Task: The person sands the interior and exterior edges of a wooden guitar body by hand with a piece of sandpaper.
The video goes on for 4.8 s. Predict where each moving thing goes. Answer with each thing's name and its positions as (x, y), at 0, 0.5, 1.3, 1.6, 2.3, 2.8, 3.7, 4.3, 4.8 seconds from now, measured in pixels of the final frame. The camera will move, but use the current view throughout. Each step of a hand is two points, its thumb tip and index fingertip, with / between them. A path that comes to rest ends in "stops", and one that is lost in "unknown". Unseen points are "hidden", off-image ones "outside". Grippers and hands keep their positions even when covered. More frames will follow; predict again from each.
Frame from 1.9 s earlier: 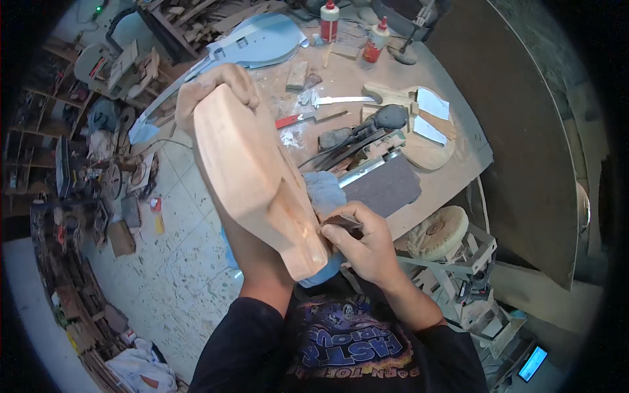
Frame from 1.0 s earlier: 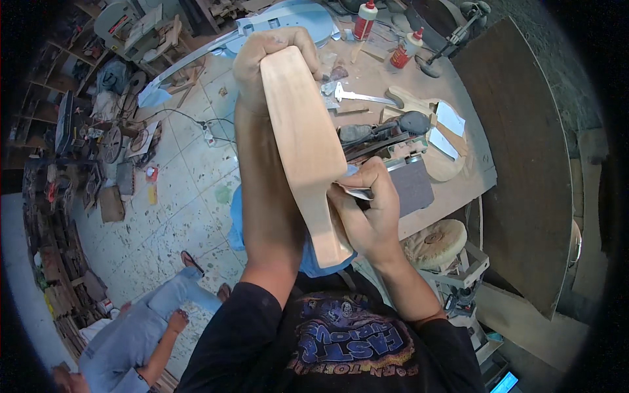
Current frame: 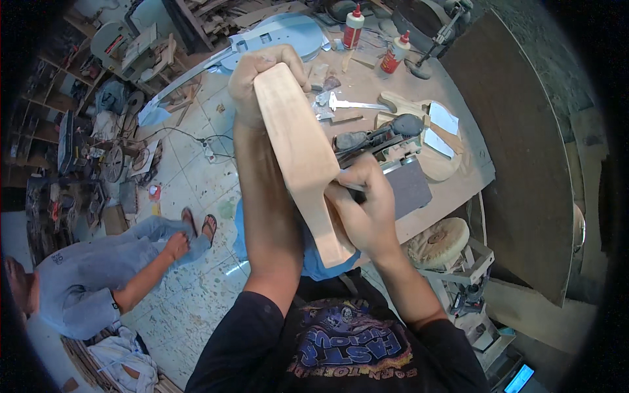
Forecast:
unfinished wooden guitar body: (306, 167) (301, 162) (305, 165) (300, 169) (327, 157) (341, 151) stops
small piece of dark red sandpaper: (351, 186) (349, 197) (355, 206) (351, 207) (365, 179) (378, 174) (379, 182) (386, 176) (378, 194)
left hand: (264, 57)/(296, 78) (262, 57)/(294, 79) (270, 61)/(298, 84) (268, 70)/(293, 88) (314, 63)/(324, 76) (320, 59)/(326, 78) (310, 52)/(326, 74) (315, 51)/(329, 71) (319, 59)/(334, 80)
right hand: (333, 191)/(342, 188) (329, 197)/(338, 190) (335, 202)/(345, 200) (330, 203)/(342, 201) (351, 183)/(361, 184) (355, 182)/(365, 180) (360, 185)/(367, 183) (368, 180)/(367, 172) (360, 186)/(362, 182)

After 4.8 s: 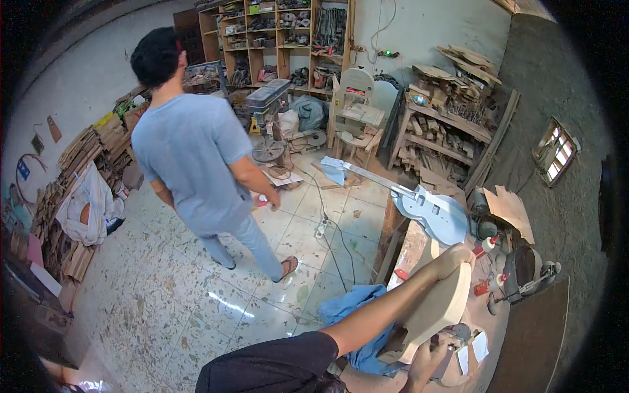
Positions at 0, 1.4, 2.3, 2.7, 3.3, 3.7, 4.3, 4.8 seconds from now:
unfinished wooden guitar body: (437, 309) (435, 305) (429, 305) (426, 301) stops
small piece of dark red sandpaper: (434, 342) (428, 336) (432, 330) (423, 333) (423, 336) (432, 325) (425, 331) (427, 326)
left hand: (471, 261)/(465, 275) (464, 254)/(460, 270) (459, 244)/(457, 264) (458, 241)/(457, 262) (458, 240)/(456, 262) (458, 243)/(456, 263) (456, 239)/(455, 260) (457, 236)/(455, 258)
right hand: (430, 332)/(434, 331) (426, 330)/(429, 328) (424, 325)/(428, 325) (419, 327)/(423, 329) (420, 327)/(424, 327) (423, 324)/(429, 322) (421, 322)/(426, 323) (426, 319)/(429, 318)

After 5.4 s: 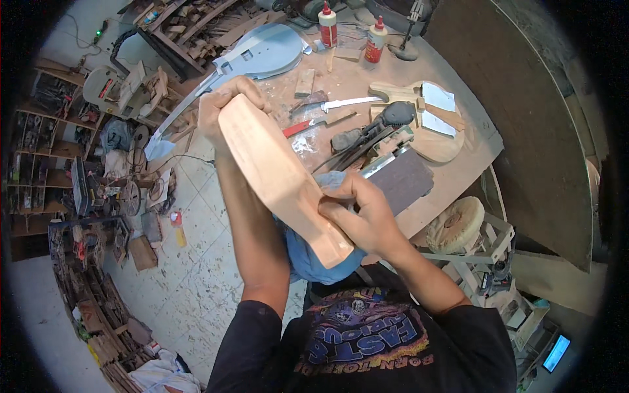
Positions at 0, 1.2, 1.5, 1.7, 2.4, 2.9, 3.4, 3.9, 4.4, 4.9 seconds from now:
small piece of dark red sandpaper: (339, 200) (407, 174) (363, 177) (334, 159) (325, 155) (335, 173) (336, 179) (337, 182) (335, 175) (330, 163)
right hand: (318, 199)/(325, 187) (386, 169)/(391, 164) (348, 187)/(360, 159) (312, 186)/(332, 147) (302, 184)/(323, 138) (320, 203)/(330, 157) (324, 209)/(329, 166) (324, 209)/(329, 166) (320, 206)/(327, 163) (310, 188)/(319, 152)

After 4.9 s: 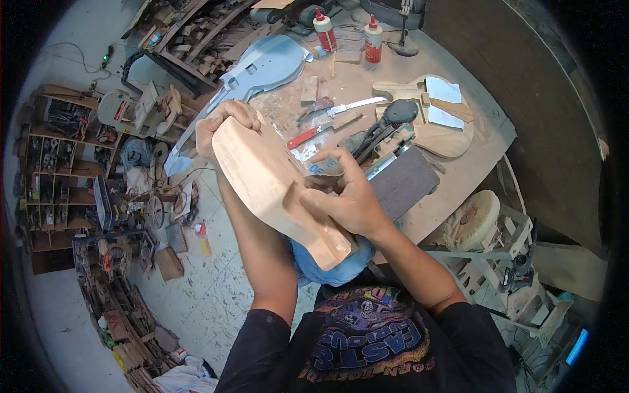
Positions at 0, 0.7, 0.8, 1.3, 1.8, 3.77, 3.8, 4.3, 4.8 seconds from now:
small piece of dark red sandpaper: (323, 172) (337, 205) (329, 199) (327, 201) (319, 193) (328, 198) (322, 189) (329, 202) (326, 204)
left hand: (212, 120)/(242, 124) (215, 109)/(244, 116) (217, 107)/(247, 115) (218, 105)/(249, 116) (218, 106)/(250, 117) (220, 98)/(253, 109) stops
right hand: (304, 197)/(313, 162) (328, 211)/(329, 201) (319, 204)/(321, 194) (309, 197)/(315, 190) (304, 195)/(310, 188) (314, 204)/(318, 194) (311, 197)/(317, 188) (312, 206)/(317, 197) (309, 203)/(314, 196)

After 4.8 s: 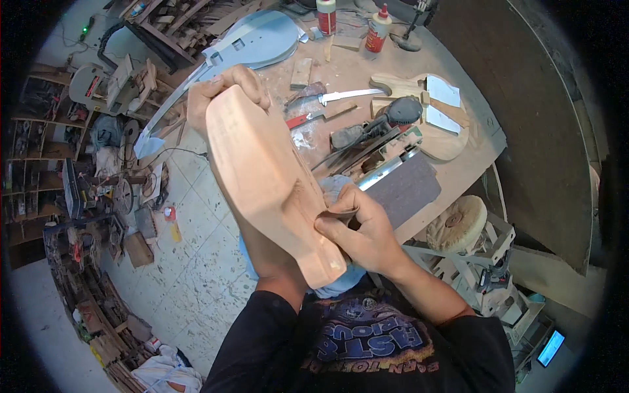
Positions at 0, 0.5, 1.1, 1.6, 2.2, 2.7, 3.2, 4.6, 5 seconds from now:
small piece of dark red sandpaper: (337, 215) (335, 208) (399, 188) (327, 159) (335, 183) (332, 173) (325, 163) (328, 192) (334, 193)
right hand: (317, 213)/(323, 204) (313, 207)/(319, 197) (380, 188)/(381, 181) (298, 187)/(321, 141) (315, 219)/(328, 166) (305, 204)/(323, 156) (297, 186)/(314, 147) (312, 195)/(312, 176) (313, 191)/(323, 181)

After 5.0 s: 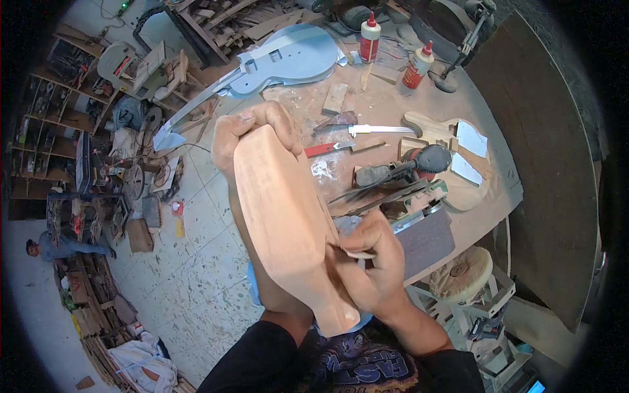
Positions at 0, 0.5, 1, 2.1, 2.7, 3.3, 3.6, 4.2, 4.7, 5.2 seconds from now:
small piece of dark red sandpaper: (356, 253) (354, 259) (355, 258) (346, 273) (352, 231) (351, 247) (357, 233) (352, 257) stops
right hand: (335, 247)/(348, 241) (340, 247)/(351, 243) (334, 252)/(345, 246) (339, 258)/(344, 257) (328, 238)/(348, 232) (329, 246)/(348, 245) (329, 236)/(350, 236) (333, 250)/(350, 248) (331, 239)/(352, 239) (331, 256)/(350, 253)

